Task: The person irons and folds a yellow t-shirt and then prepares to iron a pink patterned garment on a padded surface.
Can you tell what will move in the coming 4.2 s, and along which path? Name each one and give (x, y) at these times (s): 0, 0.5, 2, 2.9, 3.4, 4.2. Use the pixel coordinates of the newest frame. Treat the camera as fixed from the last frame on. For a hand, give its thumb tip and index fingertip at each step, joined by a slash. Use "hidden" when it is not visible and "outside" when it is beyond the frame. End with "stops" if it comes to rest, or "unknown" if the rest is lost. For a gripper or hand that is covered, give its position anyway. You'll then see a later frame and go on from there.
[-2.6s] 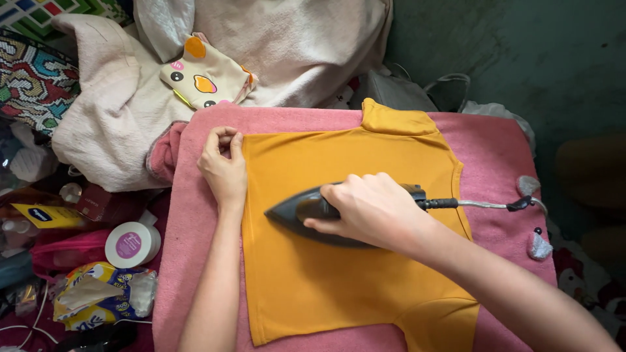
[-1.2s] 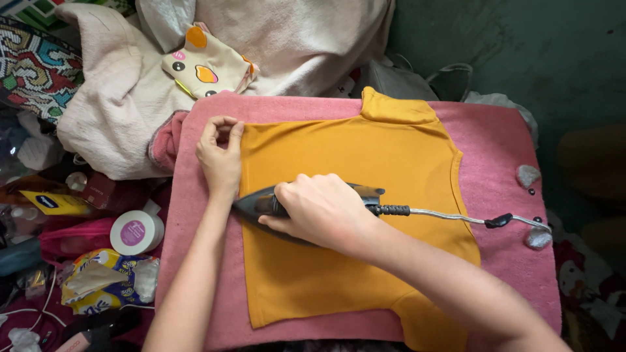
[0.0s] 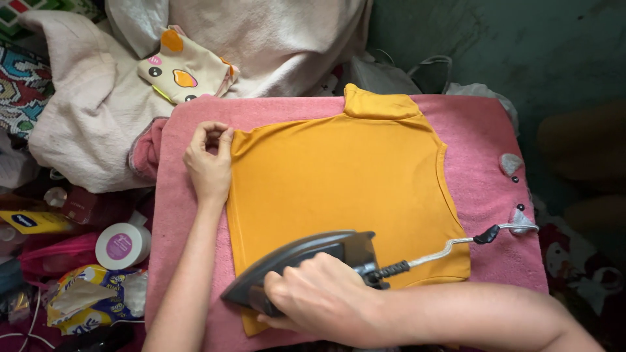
black clothes iron: (303, 276) (350, 277) (379, 206) (422, 173) (401, 168) (298, 159)
yellow t-shirt: (342, 210) (344, 210) (351, 223) (352, 219) (350, 218) (344, 217)
left hand: (230, 129)/(225, 130) (232, 130)/(227, 131) (230, 131)/(226, 132) (231, 132)/(226, 133) (222, 130)/(218, 131) (215, 130)/(209, 132)
right hand: (263, 324)/(295, 297) (318, 321)/(353, 292) (353, 210)/(387, 191) (404, 168)/(434, 149) (379, 162)/(411, 145) (263, 149)/(278, 131)

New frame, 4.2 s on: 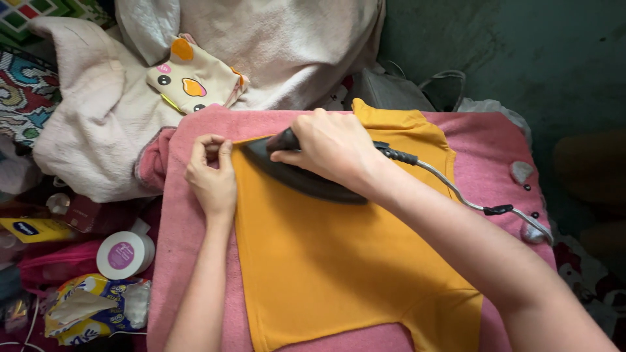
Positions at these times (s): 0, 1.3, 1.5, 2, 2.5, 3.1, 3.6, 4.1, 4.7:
black clothes iron: (308, 171) (313, 168) (350, 167) (336, 175) (304, 172) (315, 179) (289, 173) (299, 185) (307, 208)
left hand: (227, 140)/(221, 142) (224, 143)/(219, 144) (225, 144)/(221, 144) (222, 142)/(218, 143) (223, 143)/(218, 144) (188, 143)/(203, 140) (186, 142)/(200, 138) (192, 142)/(205, 140) (217, 135)/(221, 140)
right hand: (275, 160)/(289, 143) (274, 156)/(305, 141) (315, 148)/(353, 132) (307, 173)/(344, 152) (266, 155)/(292, 145) (278, 162)/(314, 157) (244, 162)/(270, 149) (262, 178)/(298, 161) (271, 214)/(310, 194)

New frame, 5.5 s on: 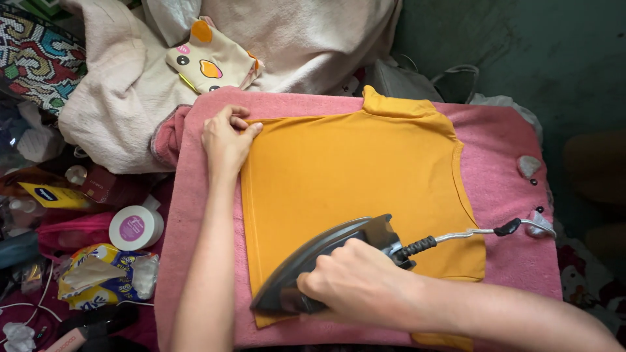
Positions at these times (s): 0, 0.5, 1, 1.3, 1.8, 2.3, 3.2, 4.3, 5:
black clothes iron: (331, 268) (364, 239) (339, 182) (316, 157) (362, 154) (416, 158) (342, 159) (430, 167) (350, 158)
left hand: (261, 127)/(247, 116) (255, 124)/(245, 112) (226, 107)/(222, 102) (234, 107)/(228, 104) (262, 115)/(243, 111) (265, 119)/(246, 113) (242, 110)/(238, 114) (239, 112)/(239, 114) (215, 109)/(226, 113)
right hand: (310, 319)/(328, 292) (331, 249)/(365, 238) (310, 170)/(347, 165) (282, 154)/(316, 135) (336, 145)/(370, 126) (396, 151)/(434, 141) (313, 154)/(350, 134) (410, 143)/(448, 151) (321, 151)/(353, 132)

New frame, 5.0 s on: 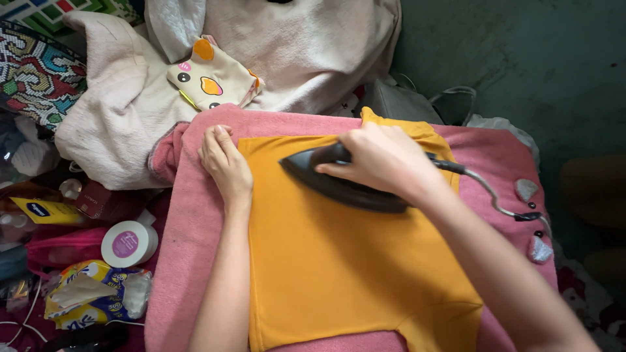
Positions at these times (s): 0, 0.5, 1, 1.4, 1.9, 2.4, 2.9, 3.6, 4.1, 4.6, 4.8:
black clothes iron: (350, 178) (306, 171) (394, 177) (411, 190) (311, 176) (381, 202) (559, 214) (546, 208) stops
yellow t-shirt: (358, 233) (358, 233) (358, 233) (358, 233) (358, 233) (358, 233) (358, 233) (358, 232) (354, 229) (362, 258) (364, 260)
left hand: (218, 129)/(228, 131) (219, 130)/(229, 133) (227, 132)/(236, 133) (248, 133)/(242, 137) (224, 133)/(232, 129) (233, 131)/(236, 130) (240, 132)/(240, 132) (259, 142)/(253, 130) (257, 148)/(254, 140) (261, 228)/(259, 215) (266, 254)/(267, 239)
right hand: (322, 171)/(353, 153) (269, 159)/(294, 145) (363, 161)/(393, 152) (382, 175)/(408, 167) (271, 163)/(295, 152) (337, 186)/(370, 177) (523, 166)/(551, 179) (459, 117)/(475, 117) (416, 105)/(421, 103) (458, 230)/(454, 207) (445, 240)/(450, 215)

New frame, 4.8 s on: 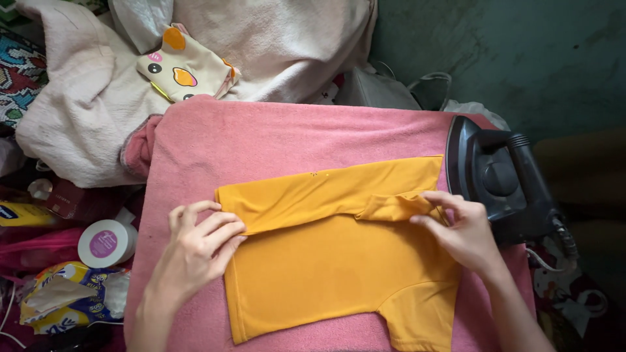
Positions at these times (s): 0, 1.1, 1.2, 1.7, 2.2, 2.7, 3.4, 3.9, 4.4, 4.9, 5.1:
yellow t-shirt: (340, 244) (337, 252) (336, 247) (335, 220) (329, 214) (346, 209) (382, 205) (427, 189) (294, 126) (185, 59) (180, 59)
left hand: (239, 243)/(241, 228) (253, 342)/(248, 313) (255, 351)/(251, 318) (237, 283)/(240, 269) (242, 223)/(209, 208) (290, 193)/(274, 176) (331, 204)/(314, 192) (382, 205)/(371, 186) (284, 120)/(288, 110) (177, 54)/(177, 60) (172, 52)/(150, 74)
right hand: (418, 220)/(423, 196) (435, 334)/(438, 299) outside/(429, 310) (436, 214)/(432, 202) (404, 179)/(408, 159) (365, 190)/(364, 181) (397, 217)/(414, 183) (450, 213)/(442, 188) (388, 208)/(383, 182) (366, 216)/(358, 208) (386, 229)/(379, 216)

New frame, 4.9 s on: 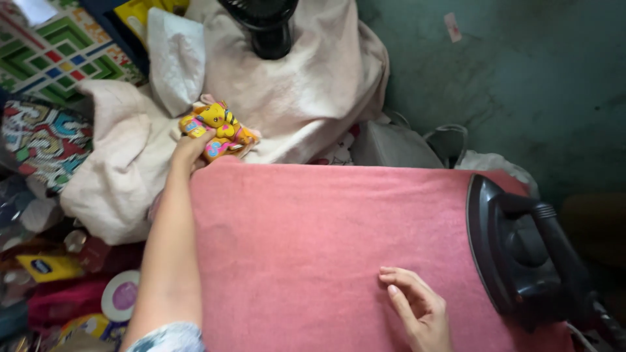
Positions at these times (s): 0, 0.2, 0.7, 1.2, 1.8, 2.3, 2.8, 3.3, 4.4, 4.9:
pink duck-print shirt: hidden hidden hidden hidden hidden (357, 268) (330, 271) (343, 270) (406, 268) (359, 298)
left hand: (213, 128)/(212, 132) (209, 126)/(189, 144) (261, 227)/(256, 207) (280, 251)/(275, 230) (280, 250)/(274, 230) (270, 266)/(263, 239) (224, 272)/(227, 252) (257, 262)/(250, 235) (247, 233)/(254, 233) (244, 286)/(232, 278)
right hand: (393, 287)/(384, 278) (415, 301)/(406, 287) (585, 284)/(582, 278) (495, 258)/(492, 252) (448, 268)/(442, 259) (336, 257)/(328, 236) (424, 283)/(441, 246) (467, 225)/(448, 227) (596, 313)/(577, 280) (465, 273)/(478, 251)

